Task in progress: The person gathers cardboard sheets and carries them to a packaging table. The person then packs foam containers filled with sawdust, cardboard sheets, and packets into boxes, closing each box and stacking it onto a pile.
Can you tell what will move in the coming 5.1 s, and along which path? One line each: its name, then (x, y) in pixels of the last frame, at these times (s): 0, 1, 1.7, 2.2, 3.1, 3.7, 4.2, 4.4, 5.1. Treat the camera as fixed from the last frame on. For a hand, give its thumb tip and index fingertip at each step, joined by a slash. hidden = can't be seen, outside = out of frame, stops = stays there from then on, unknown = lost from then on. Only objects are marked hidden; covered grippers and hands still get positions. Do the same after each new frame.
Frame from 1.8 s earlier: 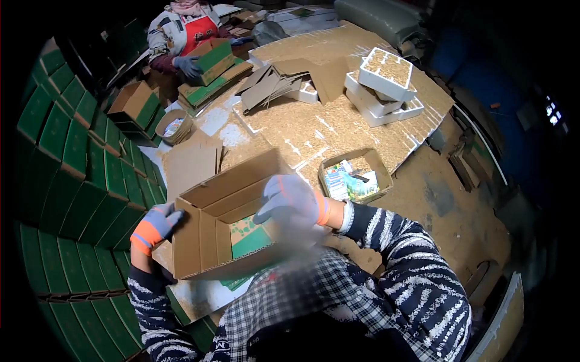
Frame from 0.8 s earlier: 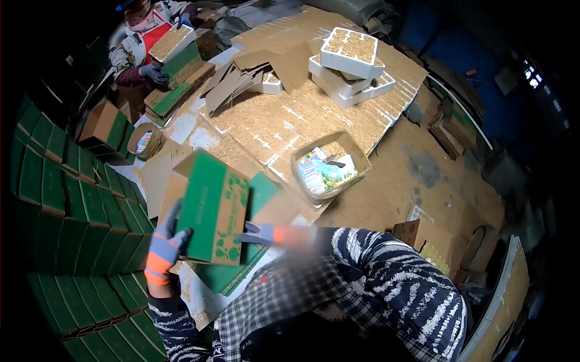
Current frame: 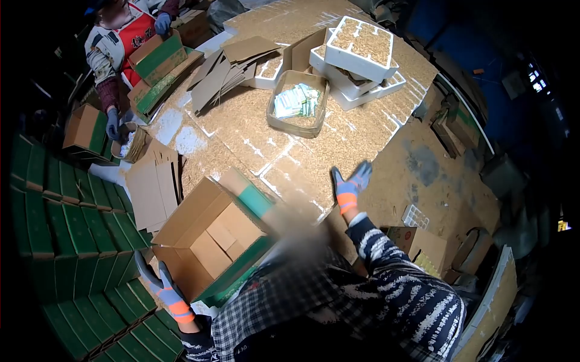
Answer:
green and brown cardboard box: (214, 243) (242, 243) (229, 231) (229, 231) (228, 234) (227, 249) (266, 241) (230, 248) (151, 290)
stack of flattened green boxes: (254, 201) (254, 201) (254, 201) (254, 201) (254, 201) (197, 264) (268, 249) stops
foam container of sawdust: (299, 181) (237, 207) (231, 228) (231, 228) hidden hidden hidden hidden hidden
brown cardboard sheet: (151, 195) (151, 195) (156, 185) (139, 183) (242, 225) (228, 250) (271, 243) (245, 249) (151, 294)
left hand: (164, 264)/(144, 253) (176, 247)/(176, 227) (175, 207)/(160, 196) (126, 237)/(118, 224) (211, 262)/(191, 250) (180, 263)/(166, 265) (184, 269)/(170, 266) (160, 285)/(152, 293) (237, 271)/(226, 265)
right hand: (328, 172)/(358, 163) (249, 222)/(234, 163) (265, 125)/(262, 117) (267, 121)/(264, 116) (277, 201)/(257, 192) (255, 243)/(252, 214) (310, 244)/(308, 229) (276, 245)/(269, 240) (179, 280)/(169, 264)

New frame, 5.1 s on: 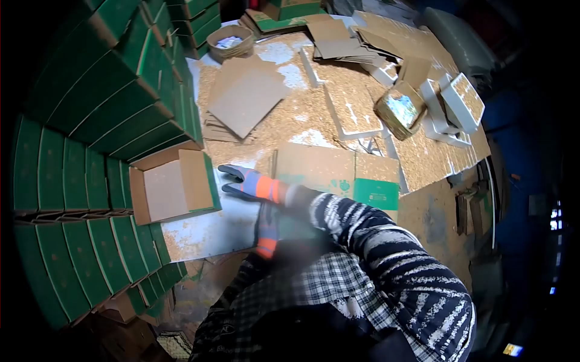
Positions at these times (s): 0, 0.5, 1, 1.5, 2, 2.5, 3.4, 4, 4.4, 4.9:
green and brown cardboard box: (335, 186) (338, 187) (360, 174) (365, 175) (374, 164) (367, 135) (353, 157) (376, 175) (376, 161) (376, 161)
foam container of sawdust: (419, 163) (419, 163) (419, 163) (419, 163) (419, 163) (419, 163) (440, 176) (388, 145) (369, 166) (369, 166)
brown cardboard sheet: (246, 102) (246, 102) (246, 102) (246, 102) (246, 102) (246, 102) (246, 102) (246, 102) (249, 99) (259, 77)
left hand: (275, 215)/(264, 204) (319, 169)/(310, 149) (358, 162)/(347, 142) (358, 169)/(357, 160) (362, 163)/(373, 152) (347, 141)/(334, 116) (333, 137)/(322, 114) (343, 135)/(331, 119) (249, 137)/(233, 113) (233, 112)/(237, 90)
right hand: (227, 187)/(223, 166) (360, 205)/(352, 183) (402, 164)/(407, 136) (421, 198)/(426, 188) (416, 219)/(410, 173) (412, 168)/(414, 145) (455, 191)/(464, 188) (426, 147)/(429, 115) (397, 170)/(395, 157) (401, 118)/(398, 115)

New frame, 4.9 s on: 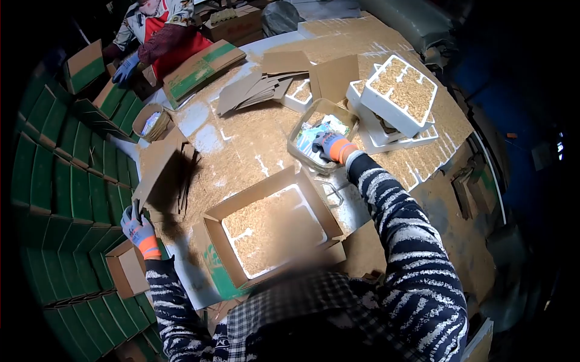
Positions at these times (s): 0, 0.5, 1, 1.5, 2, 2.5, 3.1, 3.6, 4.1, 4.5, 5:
green and brown cardboard box: (127, 270) (127, 270) (127, 270) (127, 270) (127, 270) (127, 270) (126, 276) (158, 271) stops
green and brown cardboard box: (272, 226) (272, 226) (272, 226) (272, 226) (270, 234) (266, 232) (143, 255) (124, 264) stops
green and brown cardboard box: hidden hidden hidden hidden hidden hidden hidden (238, 253) (247, 258) (243, 257) (262, 252)
brown cardboard sheet: (156, 172) (119, 172) (143, 209) (191, 201) (267, 245) (260, 246) (126, 269) (119, 271) stops
left hand: (141, 216)/(136, 199) (153, 243)/(140, 232) (159, 275)/(146, 262) (196, 275)/(192, 263) (245, 271)/(258, 258) (241, 248)/(224, 237) (136, 295)/(122, 291) (162, 298)/(150, 297) (219, 253)/(208, 233) (207, 258)/(202, 241) (214, 247)/(225, 226)
right hand: (320, 150)/(315, 147) (322, 152)/(321, 145) (318, 146)/(320, 141) (289, 205)/(286, 192) (310, 231)/(293, 226) (296, 231)/(294, 203) (170, 258)/(162, 231) (168, 260)/(159, 239) (240, 274)/(232, 246) (271, 254)/(266, 241) (270, 272)/(259, 245)

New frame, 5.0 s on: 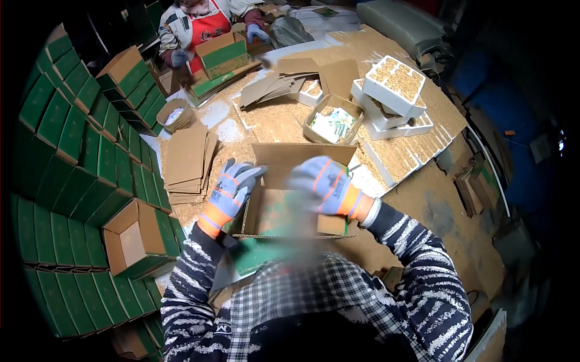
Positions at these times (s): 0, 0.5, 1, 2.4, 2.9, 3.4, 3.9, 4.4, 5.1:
green and brown cardboard box: (292, 192) (297, 195) (307, 182) (253, 213) (256, 214) (287, 206) (286, 191) stops
foam container of sawdust: (276, 131) (276, 131) (276, 131) (276, 135) (272, 112) (290, 167) (286, 196) stops
brown cardboard sheet: (186, 156) (186, 156) (186, 156) (186, 156) (186, 156) (186, 156) (188, 151) (187, 139) (189, 155)
left hand: (250, 185)/(261, 166) (277, 207)/(282, 189) (226, 196)/(217, 183) (209, 224)/(199, 202) (211, 227)/(203, 203) (234, 181)/(230, 173) (207, 171)/(186, 164) (179, 165)/(177, 158) (163, 198)/(159, 188)
right hand: (300, 204)/(293, 174) (317, 195)/(306, 186) (311, 195)/(299, 163) (279, 145)/(287, 152) (311, 118)/(309, 117) (308, 138)/(307, 119) (319, 184)/(316, 179) (328, 133)/(325, 131) (326, 127)/(326, 126)

